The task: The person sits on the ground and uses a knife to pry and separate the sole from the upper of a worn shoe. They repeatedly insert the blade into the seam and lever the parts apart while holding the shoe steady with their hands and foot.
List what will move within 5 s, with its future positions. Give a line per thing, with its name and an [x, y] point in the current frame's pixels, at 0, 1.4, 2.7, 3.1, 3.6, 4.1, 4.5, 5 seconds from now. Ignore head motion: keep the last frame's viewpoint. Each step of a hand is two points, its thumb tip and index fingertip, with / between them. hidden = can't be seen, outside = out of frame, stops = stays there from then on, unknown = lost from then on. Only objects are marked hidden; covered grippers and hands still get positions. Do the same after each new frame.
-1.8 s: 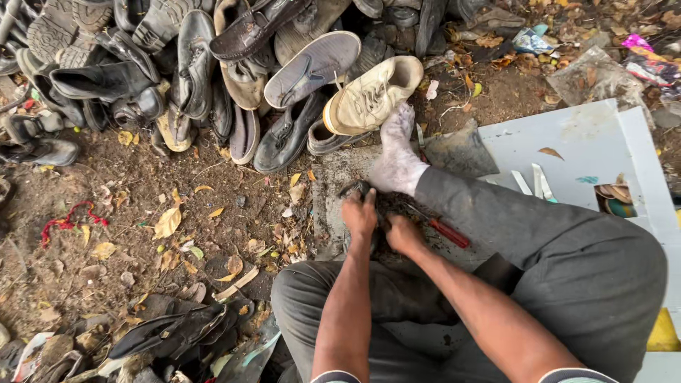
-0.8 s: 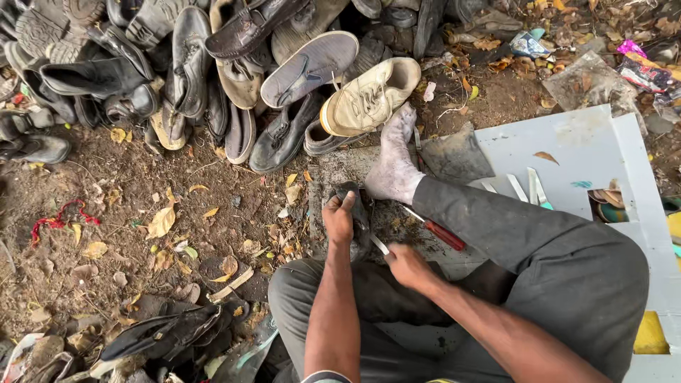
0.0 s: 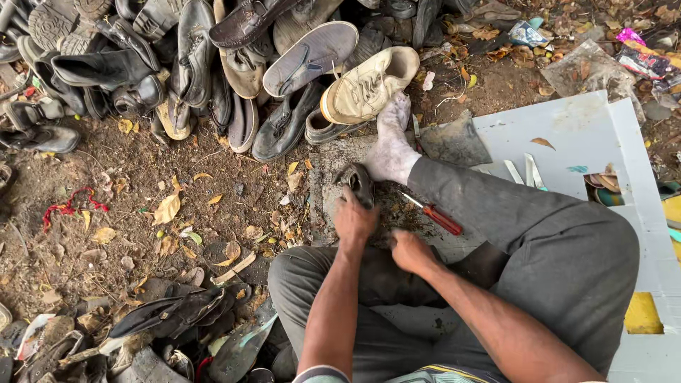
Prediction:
red-handled knife: hidden [406, 249] [381, 244] [382, 211] [356, 191] [369, 204] [377, 215] [379, 210]
worn black shoe (upper): [359, 189] [363, 195] [341, 214] [340, 211] [334, 204] [336, 203] stops
left hand: [381, 208]/[340, 184] [374, 192]/[352, 190] [339, 203]/[304, 218] [344, 213]/[329, 220] [341, 214]/[329, 214] stops
right hand: [392, 242]/[393, 239] [407, 259]/[411, 260] [390, 248]/[386, 242] [395, 213]/[396, 214] [373, 202]/[362, 188] [386, 218]/[375, 203] [386, 218]/[377, 209] [399, 228]/[387, 207]

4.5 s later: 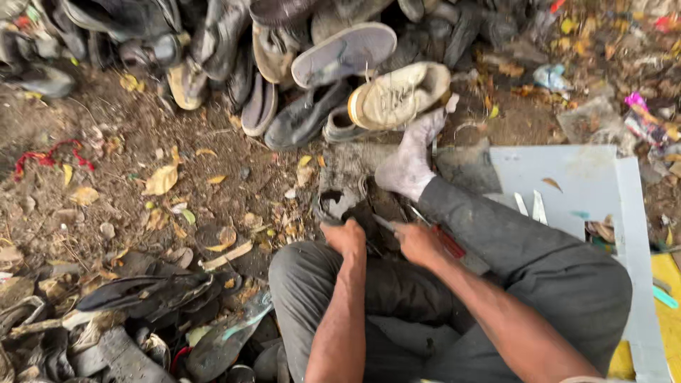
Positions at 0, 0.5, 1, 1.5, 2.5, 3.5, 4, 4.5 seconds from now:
red-handled knife: [387, 226] [389, 220] [392, 228] [397, 231] [379, 205] [407, 224] [422, 234] [408, 226]
worn black shoe (upper): [348, 211] [348, 205] [351, 212] [350, 208] [349, 207] [350, 224] [166, 297] hidden
left hand: [348, 217]/[330, 213] [351, 216]/[335, 214] [353, 218]/[338, 213] [350, 216]/[333, 211] [355, 212]/[337, 209] [353, 226]/[335, 223] [211, 282]/[192, 263] [383, 206]/[372, 198]
right hand: [396, 230]/[387, 219] [407, 242]/[397, 218] [409, 246]/[399, 226] [412, 252]/[403, 230] [389, 219]/[380, 208] [401, 247]/[400, 249] [430, 242]/[427, 232] [419, 240]/[415, 237]

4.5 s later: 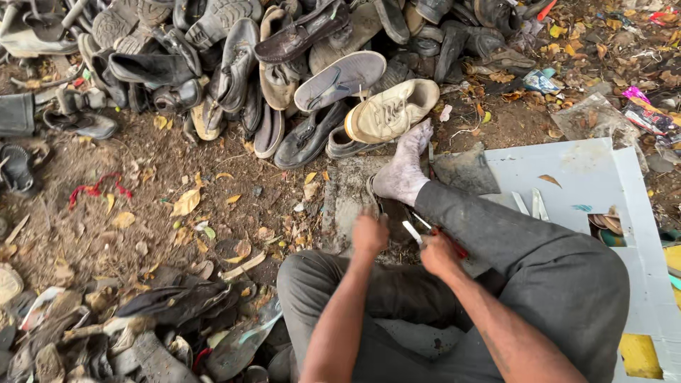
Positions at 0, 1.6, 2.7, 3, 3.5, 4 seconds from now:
red-handled knife: [414, 234] [408, 227] [390, 235] [389, 232] [387, 228] [417, 219]
dark gray lace-up shoe: [309, 137] [309, 137] [309, 137] [303, 139] [302, 169] [351, 211]
left hand: [383, 214]/[374, 207] [383, 230]/[379, 237] [273, 152]/[269, 143] [341, 113]/[327, 104] [313, 170]/[316, 170] [394, 236]/[375, 242]
right hand: [425, 246]/[422, 244] [403, 241]/[409, 235] [393, 244]/[398, 235] [394, 245]/[397, 234] [393, 239]/[395, 232] [420, 233]/[422, 230]

